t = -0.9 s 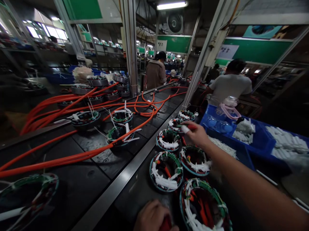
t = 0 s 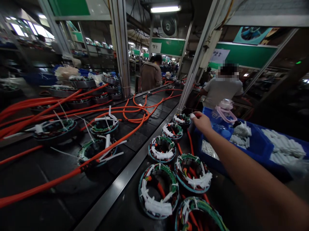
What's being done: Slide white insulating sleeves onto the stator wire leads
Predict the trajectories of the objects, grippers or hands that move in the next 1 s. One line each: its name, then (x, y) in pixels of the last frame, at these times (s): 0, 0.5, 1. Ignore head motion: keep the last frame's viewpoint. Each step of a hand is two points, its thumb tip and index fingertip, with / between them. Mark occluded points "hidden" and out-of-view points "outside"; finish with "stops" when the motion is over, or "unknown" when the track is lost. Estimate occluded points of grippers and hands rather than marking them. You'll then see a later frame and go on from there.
red marker pen: (194, 116) (188, 113) (206, 128)
right hand: (191, 116)/(191, 114) (185, 113)/(186, 113) (196, 129)/(193, 131)

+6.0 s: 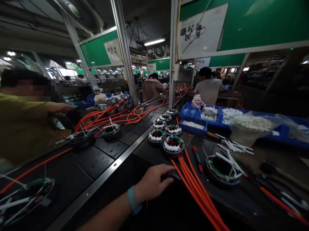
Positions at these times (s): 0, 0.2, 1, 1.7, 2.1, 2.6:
wired stator ring with orange cable: (174, 146) (174, 146) (130, 141) (100, 149) hidden hidden
wired stator ring with orange cable: (157, 137) (158, 134) (101, 148) (73, 147) (73, 147) hidden
wired stator ring with orange cable: (173, 131) (173, 131) (173, 131) (171, 131) (149, 128) (131, 126)
wired stator ring with orange cable: (160, 124) (160, 124) (160, 124) (157, 123) (138, 125) (112, 127)
left hand: (173, 178)/(177, 168) (160, 149)/(161, 137) (105, 160)/(105, 154) (157, 134)/(156, 125) (138, 133)/(137, 128) (131, 133)/(132, 126)

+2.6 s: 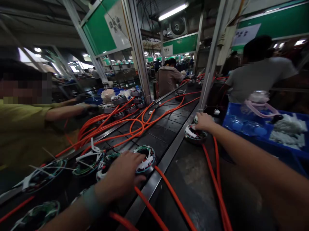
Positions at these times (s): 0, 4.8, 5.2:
wired stator ring with orange cable: (144, 158) outside outside
wired stator ring with orange cable: (200, 120) (117, 159) (117, 159)

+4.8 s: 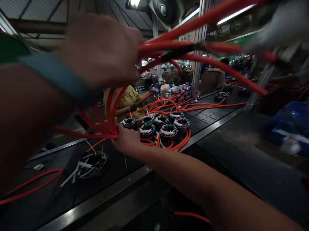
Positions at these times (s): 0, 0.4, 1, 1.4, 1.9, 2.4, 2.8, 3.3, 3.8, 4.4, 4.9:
wired stator ring with orange cable: (168, 132) (168, 132) (168, 132) (168, 132) (168, 132) (168, 132) (168, 132) (136, 145) hidden hidden hidden
wired stator ring with orange cable: (182, 124) (182, 124) (182, 124) (178, 122) (178, 124) (166, 130) (154, 134) (153, 131) hidden hidden hidden
bundle of orange cables: (112, 119) (127, 97) (124, 118) (129, 124) (127, 127) (118, 125) (112, 127) (115, 125) (115, 125) hidden hidden
right hand: (112, 138)/(117, 130) (121, 146)/(122, 139) (188, 120)/(182, 111) (181, 123)/(180, 112) (180, 120)/(178, 113) (168, 126)/(168, 119) (156, 129)/(160, 121) (167, 136)/(158, 126) (230, 163)/(214, 143) outside outside

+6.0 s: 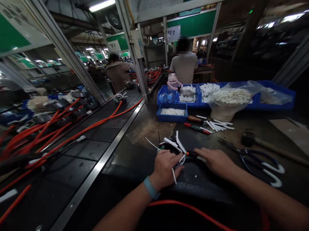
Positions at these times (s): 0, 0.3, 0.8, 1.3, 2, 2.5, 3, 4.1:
thin white insulating sleeve: hidden hidden hidden (235, 101) (199, 190) (183, 169) (182, 161) (182, 163)
left hand: (183, 168)/(184, 158) (182, 163)/(186, 158) (181, 162)/(184, 159) (182, 163)/(184, 161) (170, 173)/(170, 154) (179, 163)/(178, 159) (182, 162)/(185, 159) (180, 166)/(187, 164)
right hand: (206, 161)/(192, 155) (200, 161)/(192, 158) (230, 105)/(230, 103) (236, 98)/(240, 96) (222, 219)/(211, 209) (198, 189)/(187, 181) (183, 169)/(185, 166) (183, 170)/(187, 169)

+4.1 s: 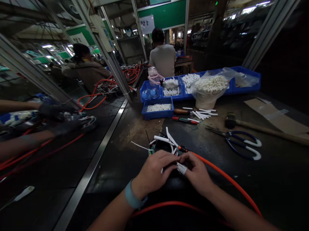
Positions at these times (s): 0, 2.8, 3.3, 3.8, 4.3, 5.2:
stator with loose white-sleeved leads: (163, 150) (161, 152) (162, 153) (164, 155) (166, 156) (167, 155)
left hand: (173, 165)/(180, 160) (171, 169)/(165, 158) (163, 176)/(165, 153) (154, 175)/(160, 157) (164, 168)/(164, 150) (169, 161)/(170, 152)

